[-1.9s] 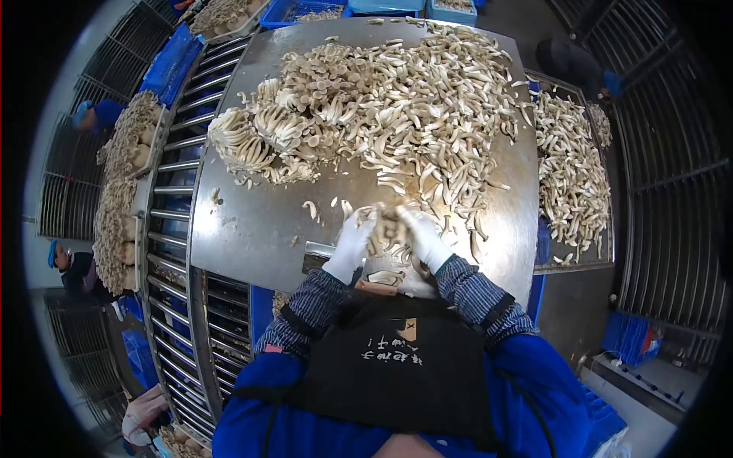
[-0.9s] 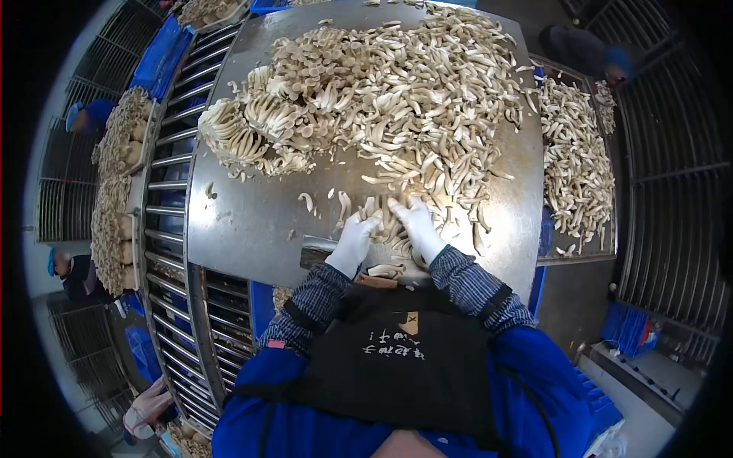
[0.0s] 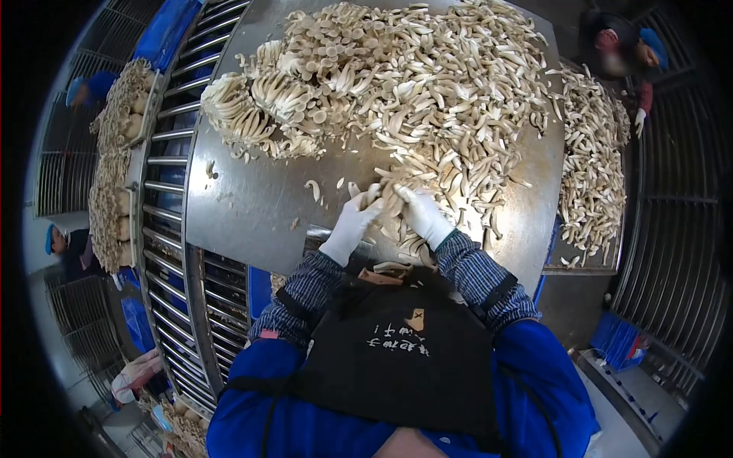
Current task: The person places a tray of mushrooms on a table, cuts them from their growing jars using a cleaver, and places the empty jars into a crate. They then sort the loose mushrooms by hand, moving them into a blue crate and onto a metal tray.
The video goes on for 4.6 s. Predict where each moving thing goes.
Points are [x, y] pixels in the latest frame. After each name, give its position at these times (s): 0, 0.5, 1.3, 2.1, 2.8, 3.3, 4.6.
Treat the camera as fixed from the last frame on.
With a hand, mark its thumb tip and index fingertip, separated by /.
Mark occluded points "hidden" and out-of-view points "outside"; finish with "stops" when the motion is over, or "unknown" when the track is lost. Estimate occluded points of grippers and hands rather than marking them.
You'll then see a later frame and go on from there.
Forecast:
mushroom cluster: [387, 197] [311, 191] hidden hidden hidden hidden hidden
mushroom cluster: [314, 123] [314, 123] [326, 101] [361, 188] [399, 218] [398, 214] hidden
left hand: [380, 201]/[381, 198] [317, 191]/[316, 187] [346, 109]/[306, 113] [347, 200]/[356, 196] [385, 212]/[389, 197] [400, 222]/[393, 194] [328, 201]/[320, 196]
right hand: [402, 184]/[394, 183] [353, 190]/[346, 172] [427, 188]/[434, 182] [374, 191]/[383, 178] [420, 200]/[405, 215] [408, 201]/[401, 207] [374, 222]/[373, 213]

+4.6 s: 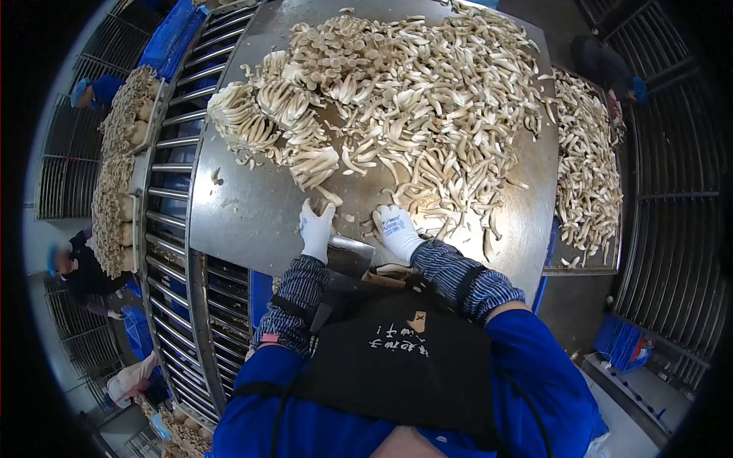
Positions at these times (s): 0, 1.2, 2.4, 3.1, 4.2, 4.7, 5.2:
mushroom cluster: [314, 167] [330, 186] [401, 232] [410, 238] hidden hidden hidden
mushroom cluster: [307, 135] [307, 135] [307, 135] [326, 140] [372, 208] [380, 215] [352, 221]
left hand: [331, 204]/[324, 201] [331, 210]/[320, 201] [411, 246]/[413, 235] [342, 166]/[332, 132] [377, 216]/[373, 201] [382, 221]/[385, 208] [354, 230]/[365, 219]
right hand: [377, 224]/[375, 215] [339, 192]/[343, 172] [403, 225]/[398, 228] [420, 232]/[410, 231] [398, 233]/[400, 221] [414, 222]/[411, 224] [485, 241]/[479, 239]

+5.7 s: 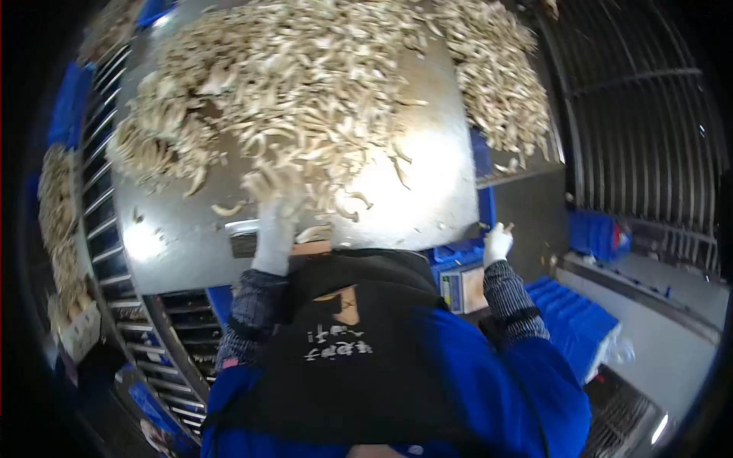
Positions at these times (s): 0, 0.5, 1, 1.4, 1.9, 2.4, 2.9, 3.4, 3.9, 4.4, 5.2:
mushroom cluster: [275, 183] [264, 185] [244, 174] [252, 165] [238, 165] [251, 162] [272, 171] [269, 178] [245, 181] [248, 179] [253, 180]
left hand: [276, 196]/[281, 184] [291, 195]/[284, 173] [265, 182]/[260, 162] [257, 182]/[266, 156] [245, 174]/[252, 153] [265, 178]/[268, 161] [296, 186]/[283, 165] [295, 187]/[281, 162] [263, 187]/[263, 171] [262, 185]/[265, 169] [249, 176]/[276, 168]
right hand: [498, 223]/[495, 224] [295, 193]/[291, 171] [276, 170]/[280, 161] [292, 167]/[292, 162] [284, 159]/[285, 166] [288, 151]/[288, 155] [282, 172]/[291, 168] [282, 168]/[287, 160] [299, 152]/[282, 165] [298, 150]/[294, 152] [292, 151]/[290, 155]

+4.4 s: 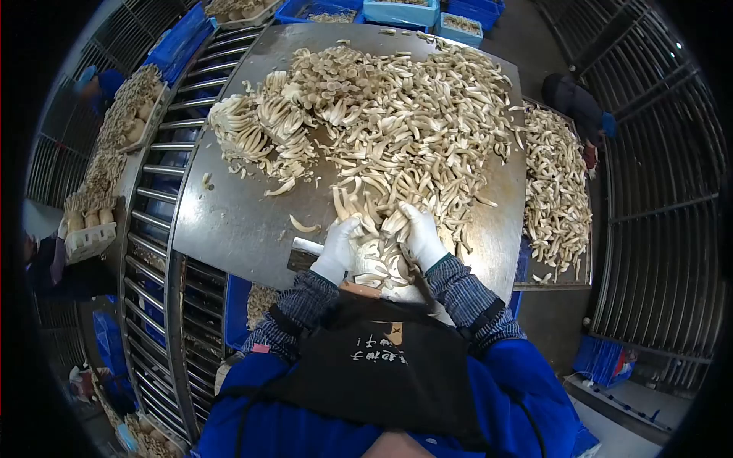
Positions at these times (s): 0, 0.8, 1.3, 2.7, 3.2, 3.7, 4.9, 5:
mushroom cluster: [357, 211] [359, 214] [343, 208] [381, 215] [386, 201] [388, 198] hidden hidden
left hand: [360, 220]/[365, 209] [352, 208]/[371, 213] [351, 210]/[365, 214] [384, 232]/[383, 229] [388, 209]/[389, 214] [376, 192]/[384, 197] [349, 113]/[336, 100] [357, 119]/[333, 102]
right hand: [399, 207]/[392, 207] [393, 206]/[387, 207] [400, 204]/[387, 207] [386, 215]/[385, 208] [387, 192]/[378, 190] [392, 189]/[387, 188] [396, 186]/[391, 181] [397, 187]/[391, 183]

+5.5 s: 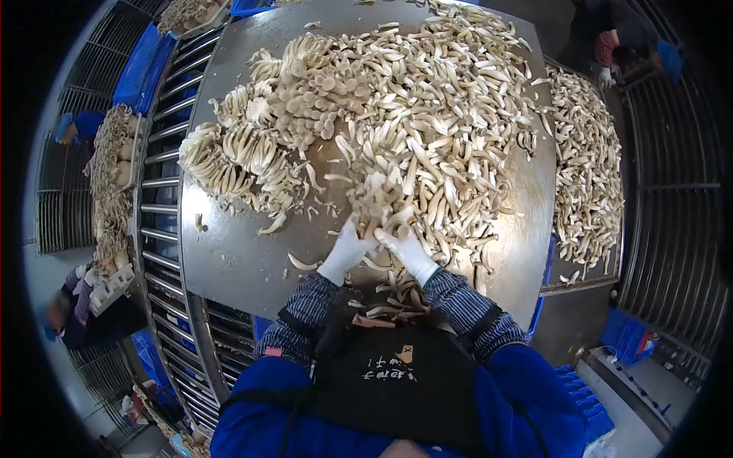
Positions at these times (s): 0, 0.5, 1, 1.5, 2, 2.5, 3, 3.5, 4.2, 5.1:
mushroom cluster: [379, 204] [378, 253] [383, 268] [366, 280] [375, 281] [377, 278] [365, 253] [354, 236] [351, 244] hidden
left hand: [380, 237]/[373, 217] [379, 265]/[387, 251] [350, 296]/[361, 274] [356, 292]/[361, 266] [365, 279]/[369, 268] [386, 294]/[387, 272] [346, 250]/[356, 245] [342, 239]/[347, 235] [343, 254]/[344, 237] [321, 256]/[325, 252]
right hand: [377, 233]/[385, 220] [390, 259]/[388, 243] [423, 262]/[429, 248] [405, 274]/[398, 256] [406, 261]/[398, 260] [387, 277]/[387, 278] [404, 230]/[398, 227] [389, 207]/[380, 203] [355, 257]/[357, 239] [415, 224]/[412, 213]

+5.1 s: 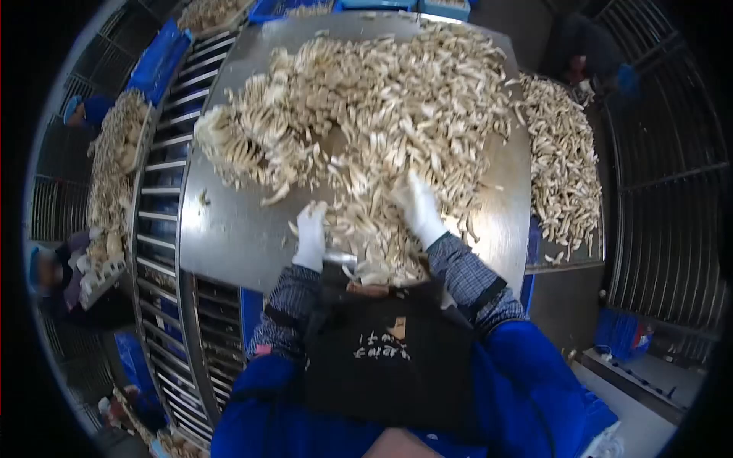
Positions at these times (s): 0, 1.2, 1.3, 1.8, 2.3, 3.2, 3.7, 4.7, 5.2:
handful of loose mushrooms: [384, 212] [382, 214] [372, 207] [373, 199] [368, 182] [391, 150] [412, 199] [395, 194] [416, 152]
left hand: [325, 204]/[327, 205] [357, 203]/[367, 200] [353, 198]/[358, 193] [367, 200]/[355, 181] [363, 187]/[360, 177] [384, 144]/[391, 128] [384, 182]/[388, 167] [285, 138]/[261, 124] [291, 139]/[281, 128]
right hand: [408, 175]/[405, 174] [398, 195]/[410, 178] [372, 212]/[379, 197] [403, 186]/[402, 185] [371, 182]/[368, 182] [401, 165]/[402, 165] [443, 215]/[443, 205] [359, 252]/[351, 238] [380, 157]/[377, 155]

